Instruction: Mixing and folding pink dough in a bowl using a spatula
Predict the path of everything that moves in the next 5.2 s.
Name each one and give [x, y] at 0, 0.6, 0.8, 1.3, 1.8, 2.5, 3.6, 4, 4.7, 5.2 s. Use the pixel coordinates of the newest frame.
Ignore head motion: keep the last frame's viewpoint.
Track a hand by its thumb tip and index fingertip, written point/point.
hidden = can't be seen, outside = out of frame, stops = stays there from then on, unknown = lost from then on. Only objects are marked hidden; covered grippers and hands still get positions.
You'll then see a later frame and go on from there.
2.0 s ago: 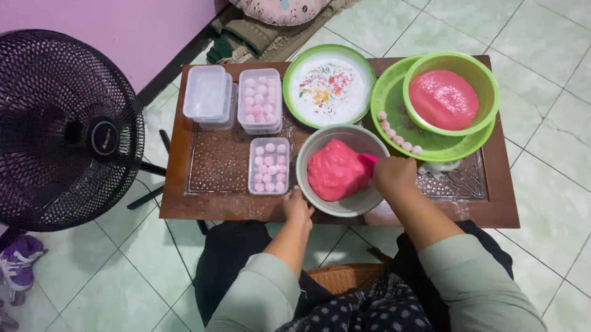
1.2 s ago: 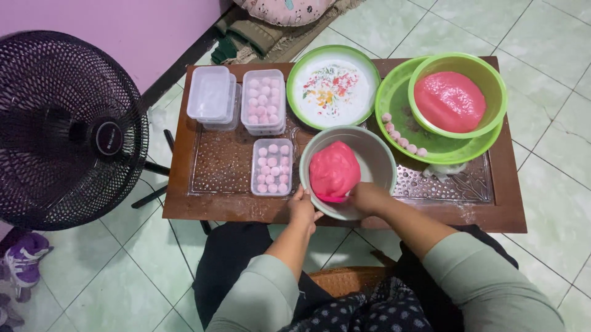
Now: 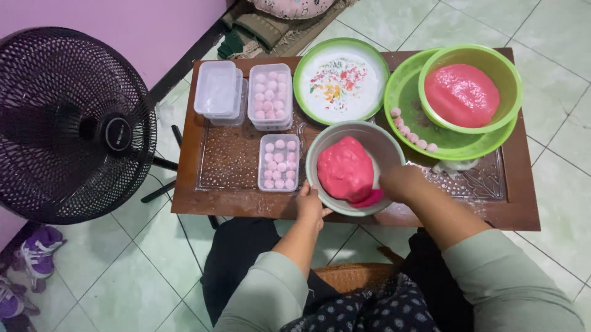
pink spatula: [369, 198] [342, 166] [356, 158] [376, 161] [336, 164] [377, 185] [360, 153] [363, 166] [358, 158] [351, 182]
lump of pink dough: [345, 170] [349, 159] [350, 159] [359, 161] [352, 161] [367, 172] [352, 171] [351, 173] [348, 177] [345, 185]
right hand: [387, 188]/[391, 188] [360, 173]/[361, 178] [374, 169]/[371, 174] [389, 171]/[397, 133] [356, 175]/[356, 174] [405, 194]/[406, 201] [384, 161]/[376, 155] [380, 166]/[377, 169] [376, 175]/[376, 177] [378, 200]/[372, 186]

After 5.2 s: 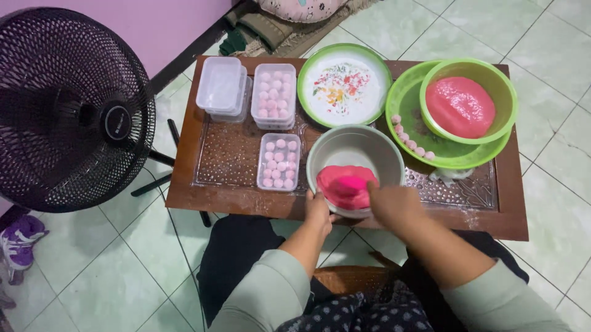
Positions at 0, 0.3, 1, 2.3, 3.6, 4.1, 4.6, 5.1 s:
pink spatula: [354, 184] [378, 146] [371, 180] [357, 179] [366, 175] [401, 159] [359, 171] [369, 139]
lump of pink dough: [347, 186] [348, 180] [344, 177] [334, 172] [339, 163] [370, 148] [346, 167] [345, 171]
left hand: [318, 188]/[315, 184] [320, 186]/[310, 182] [316, 188]/[307, 178] stops
right hand: [381, 202]/[374, 188] [397, 158]/[397, 160] [379, 189]/[387, 191] [364, 175]/[360, 186] [371, 177]/[366, 184] [408, 162]/[404, 165] [378, 185]/[377, 179] [389, 152]/[390, 147]

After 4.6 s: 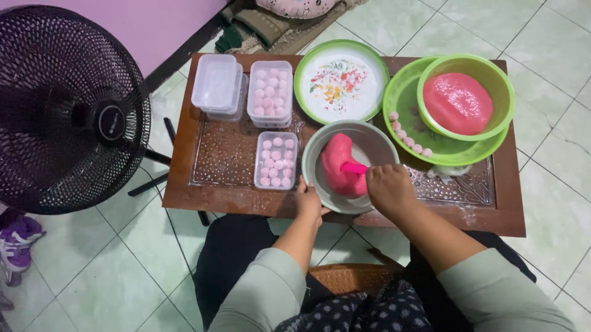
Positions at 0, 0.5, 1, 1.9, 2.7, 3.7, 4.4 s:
pink spatula: [356, 169] [365, 136] [335, 166] [341, 160] [378, 173] [355, 152] [356, 157]
lump of pink dough: [343, 165] [341, 169] [334, 176] [341, 175] [346, 176] [341, 167] [341, 169]
left hand: [311, 182]/[301, 176] [311, 183]/[301, 176] [309, 185]/[300, 175] [311, 182]/[307, 181] [326, 195]/[325, 198] [330, 198]/[329, 206] [325, 194]/[307, 199]
right hand: [374, 183]/[374, 177] [385, 149]/[386, 144] [358, 176]/[352, 170] [365, 172]/[356, 157] [397, 178]/[400, 179] [381, 155]/[378, 159] [370, 172]/[373, 169]

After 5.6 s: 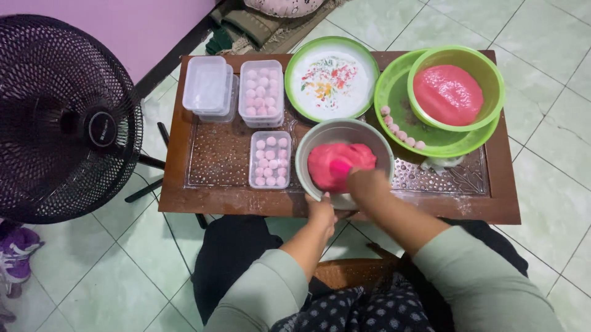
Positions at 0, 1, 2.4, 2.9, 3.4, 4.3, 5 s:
pink spatula: [342, 168] [344, 152] [351, 189] [349, 152] [367, 134] [364, 175] [340, 189]
right hand: [362, 179]/[359, 180] [366, 156]/[367, 159] [377, 190]/[377, 192] [369, 162]/[368, 161] [394, 143]/[396, 147] [388, 177]/[389, 184] [347, 200]/[348, 200]

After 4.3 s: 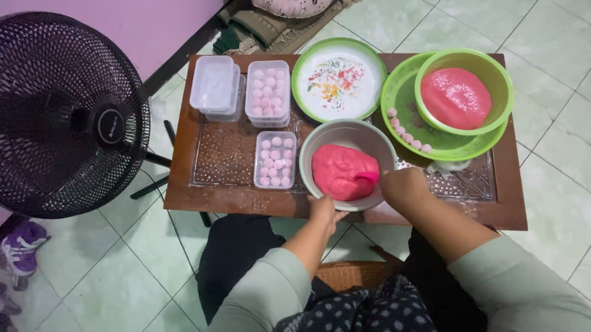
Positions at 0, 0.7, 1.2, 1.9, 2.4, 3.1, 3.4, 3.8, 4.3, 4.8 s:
pink spatula: [368, 177] [344, 190] [347, 149] [377, 140] [360, 173] [374, 144] [357, 152] [362, 161] [355, 170] [333, 187]
grey mixing bowl: [348, 165] [346, 165] [344, 166] [347, 166] [346, 165] [346, 166] [342, 165] [335, 161] stops
lump of pink dough: [344, 172] [340, 168] [345, 161] [347, 160] [344, 159] [346, 160] [343, 161] [338, 161] [338, 162] [333, 162]
left hand: [329, 195]/[311, 193] [335, 198]/[316, 193] [333, 197]/[307, 195] [332, 199]/[309, 194] [332, 199]/[309, 195] [306, 179]/[295, 178] [324, 194]/[309, 191] [314, 191]/[298, 191] [314, 188]/[300, 185] [319, 192]/[304, 190]
right hand: [392, 179]/[393, 186] [350, 202]/[351, 202] [368, 159]/[372, 163] [396, 149]/[406, 158] [379, 176]/[388, 181] [403, 150]/[402, 150] [380, 156]/[372, 150] [379, 159]/[385, 164] [375, 174]/[376, 181] [344, 200]/[350, 200]

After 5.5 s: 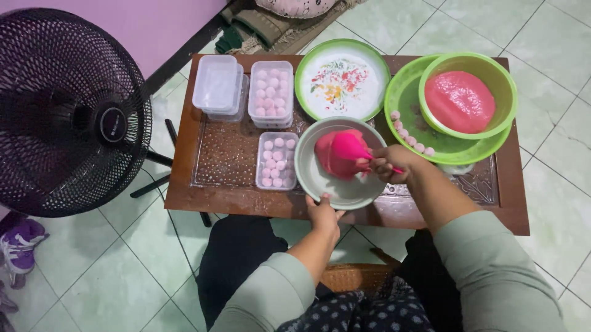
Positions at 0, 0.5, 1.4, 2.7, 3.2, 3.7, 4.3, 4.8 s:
pink spatula: [353, 148] [348, 172] [323, 150] [354, 152] [349, 156] [352, 170] [331, 165] [338, 146]
lump of pink dough: [341, 154] [342, 155] [331, 152] [334, 157] [332, 158] [330, 163] [329, 150] [329, 151]
left hand: [324, 192]/[306, 192] [314, 188]/[307, 190] [311, 188]/[299, 185] [326, 196]/[305, 193] [322, 191]/[300, 191] [327, 193]/[306, 192] [330, 196]/[306, 198] [331, 196]/[307, 198]
right hand: [369, 151]/[377, 157] [374, 168]/[381, 172] [344, 159]/[345, 158] [374, 159]/[373, 157] [367, 152]/[365, 158] [360, 176]/[365, 180] [350, 183]/[347, 181] [359, 155]/[362, 153]

